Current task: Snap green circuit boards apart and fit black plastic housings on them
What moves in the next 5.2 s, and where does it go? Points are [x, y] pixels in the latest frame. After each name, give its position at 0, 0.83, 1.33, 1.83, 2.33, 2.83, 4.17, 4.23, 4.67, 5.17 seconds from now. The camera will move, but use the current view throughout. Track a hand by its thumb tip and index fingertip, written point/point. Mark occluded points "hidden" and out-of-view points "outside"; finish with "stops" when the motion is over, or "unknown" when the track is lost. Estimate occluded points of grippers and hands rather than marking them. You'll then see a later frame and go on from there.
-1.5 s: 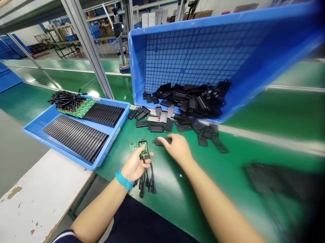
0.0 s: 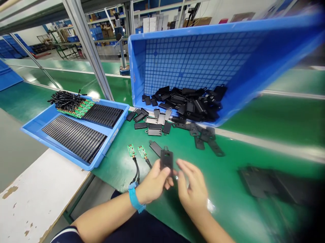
black plastic housing shell: [167, 162] [170, 164] [173, 167] hidden hidden hidden hidden hidden hidden hidden
flat black housing cover: [167, 161] [171, 164] [174, 167] hidden hidden hidden hidden hidden hidden hidden
green circuit board with cable: [142, 152] [142, 152] [142, 152] [142, 152] [155, 150] [155, 156] [158, 155] [158, 154] [151, 150] [160, 155]
black plastic housing shell: [139, 117] [139, 117] [139, 117] [139, 117] [141, 143] [155, 157] [158, 155] [159, 155] [151, 150] [161, 156]
flat black housing cover: [216, 148] [216, 148] [216, 148] [216, 148] [216, 148] [216, 148] [216, 148] [216, 148] [219, 147] [223, 146]
left hand: [171, 167]/[172, 163] [170, 172]/[170, 158] [173, 177]/[172, 161] [145, 131]/[144, 123] [139, 143]/[145, 140] [153, 155]/[158, 148] [160, 152]/[161, 149] [160, 153]/[162, 149] [152, 145]/[154, 145] [156, 153]/[165, 154]
right hand: [179, 172]/[174, 160] [173, 166]/[176, 165] [173, 169]/[172, 163] [200, 161]/[202, 161] [159, 163]/[161, 165] [162, 168]/[164, 169] [165, 167]/[163, 175] [165, 166]/[163, 175] [199, 147]/[197, 147] [219, 151]/[219, 155]

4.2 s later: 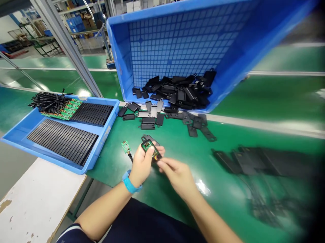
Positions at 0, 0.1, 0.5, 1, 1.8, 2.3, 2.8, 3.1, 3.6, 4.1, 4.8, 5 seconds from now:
green circuit board with cable: [151, 150] [151, 149] [144, 145] [154, 150] hidden hidden hidden hidden hidden hidden hidden hidden
black plastic housing shell: [151, 150] [152, 149] [144, 145] [154, 151] [165, 156] [167, 156] hidden hidden hidden hidden hidden hidden
flat black housing cover: [208, 134] [208, 134] [211, 133] [214, 132] [166, 155] [168, 155] hidden hidden hidden hidden hidden hidden
green circuit board with cable: [126, 146] [126, 146] [126, 146] [126, 146] [126, 146] [126, 146] [126, 146] [131, 148] [147, 145] stops
black plastic housing shell: [129, 117] [129, 117] [129, 117] [129, 117] [129, 117] [129, 117] [130, 117] [122, 119] [145, 143] [146, 145] stops
left hand: [153, 146]/[155, 143] [154, 147]/[155, 143] [145, 140]/[148, 140] [150, 148]/[159, 148] [169, 165]/[168, 152] [171, 166]/[166, 146] [131, 121]/[129, 114] [129, 123]/[125, 120] [137, 139]/[152, 138] [147, 142]/[149, 141] stops
right hand: [160, 161]/[159, 169] [160, 160]/[159, 169] [192, 136]/[190, 136] [211, 137]/[212, 142] [167, 162]/[172, 147] [171, 157]/[168, 162] [159, 151]/[160, 149] [135, 156]/[137, 160] [152, 156]/[155, 158] [153, 155]/[155, 161] [154, 157]/[154, 158] [153, 157]/[152, 158]

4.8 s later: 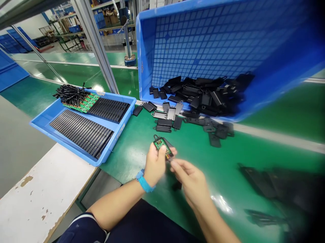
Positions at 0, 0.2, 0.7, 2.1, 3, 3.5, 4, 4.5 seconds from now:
green circuit board with cable: [163, 148] [162, 149] [173, 151] [169, 153] [152, 144] [151, 154] [167, 153] hidden
black plastic housing shell: [163, 148] [162, 149] [162, 144] [172, 153] [156, 144] [154, 155] [168, 155] [177, 163]
flat black housing cover: hidden hidden hidden hidden hidden hidden [183, 153] [175, 160]
bunch of flat black covers: [217, 130] [217, 130] [217, 130] [217, 130] [217, 130] [208, 144] [218, 159] [218, 159]
left hand: [164, 145]/[165, 145] [163, 146]/[165, 146] [167, 155]/[167, 141] [173, 151]/[172, 147] [157, 145]/[154, 140] [156, 151]/[155, 148] [167, 155]/[171, 154] [179, 166]/[178, 160]
right hand: [171, 162]/[170, 163] [169, 162]/[168, 163] [191, 166]/[188, 173] [177, 166]/[176, 167] [191, 137]/[190, 139] [190, 142]/[191, 135] [189, 155]/[187, 152] [182, 168]/[181, 166]

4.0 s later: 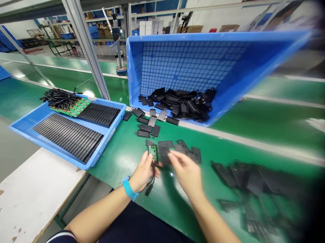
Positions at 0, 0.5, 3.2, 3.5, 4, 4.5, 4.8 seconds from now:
black plastic housing shell: [152, 153] [158, 159] hidden hidden hidden hidden hidden
flat black housing cover: [166, 153] [158, 159] hidden hidden hidden hidden hidden
green circuit board strip with cables: hidden hidden [133, 172] [155, 157] [156, 157] stops
left hand: [152, 155]/[156, 154] [161, 164]/[161, 159] [144, 147]/[149, 138] [133, 147]/[148, 152] [143, 154]/[149, 151] [145, 155]/[152, 152] [148, 158]/[155, 155]
right hand: [170, 154]/[169, 152] [164, 165]/[163, 164] unknown

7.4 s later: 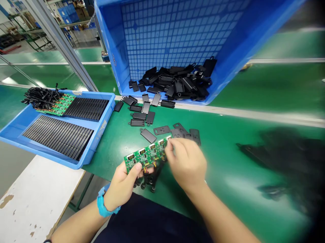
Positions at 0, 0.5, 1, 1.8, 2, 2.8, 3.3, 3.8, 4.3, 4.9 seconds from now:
green circuit board strip with cables: [148, 155] [145, 154] [148, 156] [150, 152] [149, 152] [151, 152] [148, 148] [150, 149] [151, 149] [148, 146]
left hand: [138, 164]/[144, 160] [136, 157]/[139, 146] [141, 165]/[146, 167] [142, 159]/[145, 150] [143, 159]/[149, 157] [145, 161]/[147, 154] [147, 161]/[148, 147] [150, 165]/[151, 145] [146, 159]/[147, 143] [150, 161]/[151, 143]
right hand: [171, 145]/[167, 142] [166, 144]/[163, 145] [164, 145]/[161, 146] [166, 145]/[165, 148] [154, 149]/[151, 147] [160, 146]/[158, 149] [148, 150]/[144, 149] [151, 152]/[148, 152] [160, 146]/[158, 150] [145, 153]/[139, 154]

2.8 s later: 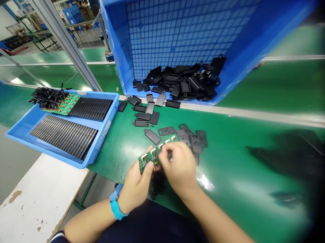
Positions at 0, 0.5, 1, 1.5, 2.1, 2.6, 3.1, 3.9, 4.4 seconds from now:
green circuit board strip with cables: [156, 154] [154, 150] [156, 151] [157, 151] [154, 148] [156, 146] [158, 152] [140, 155] [125, 150]
left hand: [151, 163]/[153, 155] [153, 163]/[154, 148] [156, 167]/[157, 147] [152, 162]/[153, 144] [156, 163]/[157, 145] [157, 164]/[156, 144] [147, 155]/[152, 145] [142, 156]/[143, 153] [131, 149]/[133, 149]
right hand: [167, 148]/[165, 152] [155, 152]/[150, 151] [158, 154]/[154, 154] [167, 148]/[165, 152] [151, 155]/[145, 156] [151, 156]/[150, 161] [208, 184]/[201, 181] [164, 151]/[167, 149] [145, 146]/[146, 140]

